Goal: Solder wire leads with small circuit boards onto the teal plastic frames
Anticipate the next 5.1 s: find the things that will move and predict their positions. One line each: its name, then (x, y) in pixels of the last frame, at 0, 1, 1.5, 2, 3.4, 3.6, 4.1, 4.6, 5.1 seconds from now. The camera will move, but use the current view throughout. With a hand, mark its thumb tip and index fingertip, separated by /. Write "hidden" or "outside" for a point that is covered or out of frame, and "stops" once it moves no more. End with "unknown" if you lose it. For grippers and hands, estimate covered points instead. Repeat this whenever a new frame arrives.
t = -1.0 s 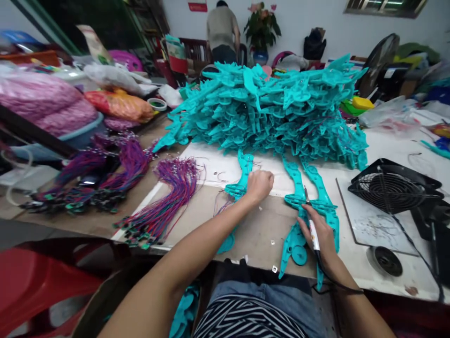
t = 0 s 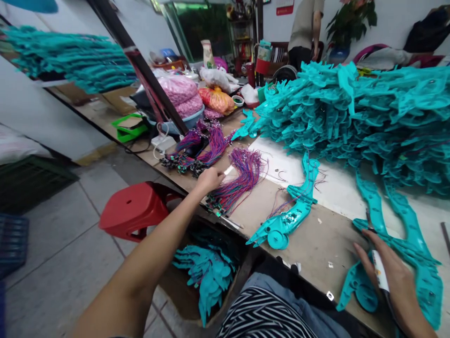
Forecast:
left hand: (225, 177)/(224, 179) (204, 196)/(202, 196) (205, 183)/(207, 179) (202, 194)/(203, 195) (237, 196)/(235, 199) (234, 180)/(233, 181) (229, 167)/(224, 169) (242, 161)/(241, 165) (230, 192)/(220, 194)

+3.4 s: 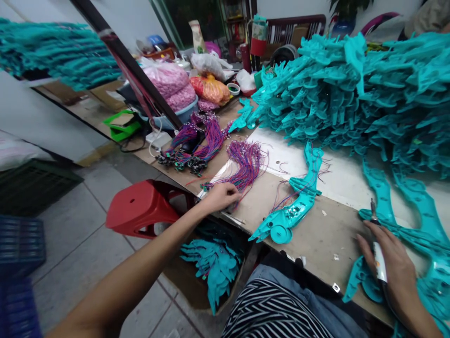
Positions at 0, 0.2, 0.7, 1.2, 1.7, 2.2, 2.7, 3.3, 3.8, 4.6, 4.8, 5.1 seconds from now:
white-handled soldering iron: (380, 259) (381, 259) (381, 260) (381, 258) (381, 261) (380, 260) (378, 258) (377, 260) (384, 268) (424, 271) (435, 285) outside
teal plastic frame: (381, 220) (381, 220) (381, 220) (381, 220) (381, 220) (381, 220) (381, 220) (381, 222) (370, 223) stops
teal plastic frame: (430, 242) (430, 242) (430, 242) (430, 242) (430, 242) (430, 242) (430, 242) (430, 242) (430, 242) (430, 242) (446, 250) (440, 244)
red-blue wire lead with circuit board: hidden hidden hidden hidden hidden (223, 176) (223, 105) hidden hidden (234, 80) (234, 71) (234, 53)
left hand: (237, 191)/(236, 194) (234, 174)/(233, 176) (227, 161)/(222, 163) (240, 154)/(239, 159) (230, 187)/(219, 190) (223, 183)/(218, 179) (225, 87)/(228, 99) unknown
right hand: (359, 238)/(363, 220) (359, 237)/(364, 220) (360, 238)/(365, 220) (360, 238)/(363, 220) (360, 238)/(364, 221) (360, 237)/(363, 221) (360, 237)/(362, 222) (361, 237)/(360, 222) (365, 240)/(366, 224) (405, 254)/(403, 233) (416, 255)/(414, 235) (439, 255)/(438, 232)

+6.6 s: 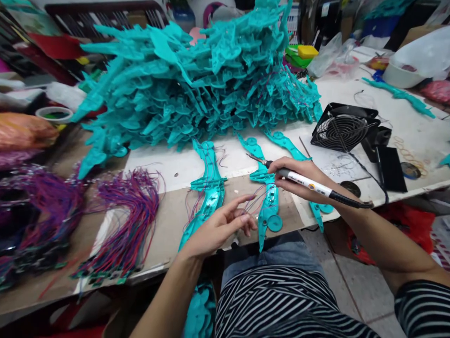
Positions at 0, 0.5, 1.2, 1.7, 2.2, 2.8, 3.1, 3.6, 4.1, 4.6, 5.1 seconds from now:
white-handled soldering iron: (309, 184) (282, 161) (284, 197) (394, 193) (387, 191) (354, 216) (335, 228) (326, 233) (329, 231) (297, 206) (287, 206)
red-blue wire lead with circuit board: (256, 199) (253, 189) (251, 183) (255, 177) (255, 176) (256, 177) (256, 177) (257, 177) (257, 177) (256, 177) (256, 181)
left hand: (253, 215)/(258, 196) (259, 200)/(260, 206) (270, 195)/(263, 201) (270, 200)/(264, 203) (270, 201)/(267, 203) (271, 198)/(266, 200) (270, 200)/(267, 203) (269, 201)/(267, 204) (269, 200)/(267, 205) (268, 201)/(266, 204) (269, 199)/(267, 200)
right hand: (273, 182)/(266, 174) (258, 161)/(250, 162) (268, 189)/(262, 186) (366, 173)/(360, 173) (362, 173)/(354, 175) (324, 201)/(318, 200) (304, 212)/(296, 209) (297, 217)/(290, 214) (299, 215)/(293, 212) (279, 197)/(274, 190) (270, 194)/(264, 189)

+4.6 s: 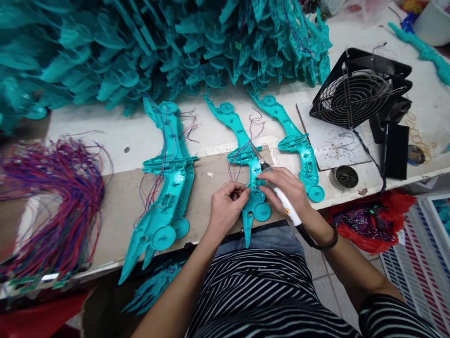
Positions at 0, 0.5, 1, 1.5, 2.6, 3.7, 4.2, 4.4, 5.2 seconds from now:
white-handled soldering iron: (284, 202) (271, 199) (320, 217) (320, 219) (324, 216) (310, 184) (297, 193) (295, 185) (289, 187)
teal plastic frame: (247, 156) (247, 156) (247, 156) (247, 156) (247, 156) (230, 159) (159, 165) stops
teal plastic frame: (295, 144) (295, 144) (295, 144) (295, 144) (295, 144) (289, 147) (260, 158) (247, 163) (215, 170)
red-blue wire lead with circuit board: (236, 158) (235, 162) (239, 150) (239, 150) (240, 149) (240, 145) (185, 146) stops
left hand: (249, 190)/(247, 193) (249, 188)/(247, 188) (254, 178)/(252, 181) (254, 178)/(253, 182) (255, 179)/(253, 182) (238, 199)/(229, 172) (155, 215)/(137, 182) (69, 223)/(67, 218) (53, 255)/(49, 248)
right hand: (262, 188)/(255, 180) (251, 182)/(243, 176) (286, 193)/(278, 187) (285, 196)/(277, 197) (290, 194)/(281, 193) (292, 172)/(294, 157) (273, 181)/(281, 162) (267, 175)/(281, 153) (265, 175)/(274, 157)

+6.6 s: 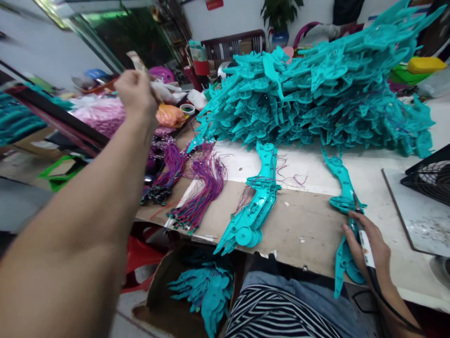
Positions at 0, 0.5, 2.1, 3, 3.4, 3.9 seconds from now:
white-handled soldering iron: (366, 248) (346, 248) (347, 246) (377, 251) (376, 247) (368, 239)
red-blue wire lead with circuit board: (169, 111) (184, 132) hidden (194, 119) (196, 109) (208, 151)
left hand: (158, 88)/(165, 88) (168, 106)/(179, 112) unknown
right hand: (345, 224)/(349, 212) (329, 226)/(334, 213) (328, 226)/(333, 213) (353, 222)/(356, 207) (351, 216)/(357, 202) (343, 210)/(350, 197)

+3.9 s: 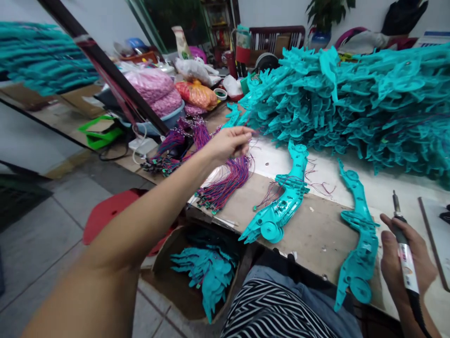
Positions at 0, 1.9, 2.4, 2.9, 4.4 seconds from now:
white-handled soldering iron: (407, 266) (398, 260) (401, 260) (404, 264) (423, 270)
red-blue wire lead with circuit board: (252, 141) (227, 175) (230, 94) (215, 30) (363, 220)
left hand: (251, 139)/(256, 141) (218, 170)/(216, 173) (223, 68)/(224, 72) (214, 30)/(213, 37) (378, 248)/(359, 248)
right hand: (382, 230)/(389, 218) (373, 229)/(377, 215) (377, 229)/(383, 218) (383, 232)/(387, 220) (388, 241)/(389, 232)

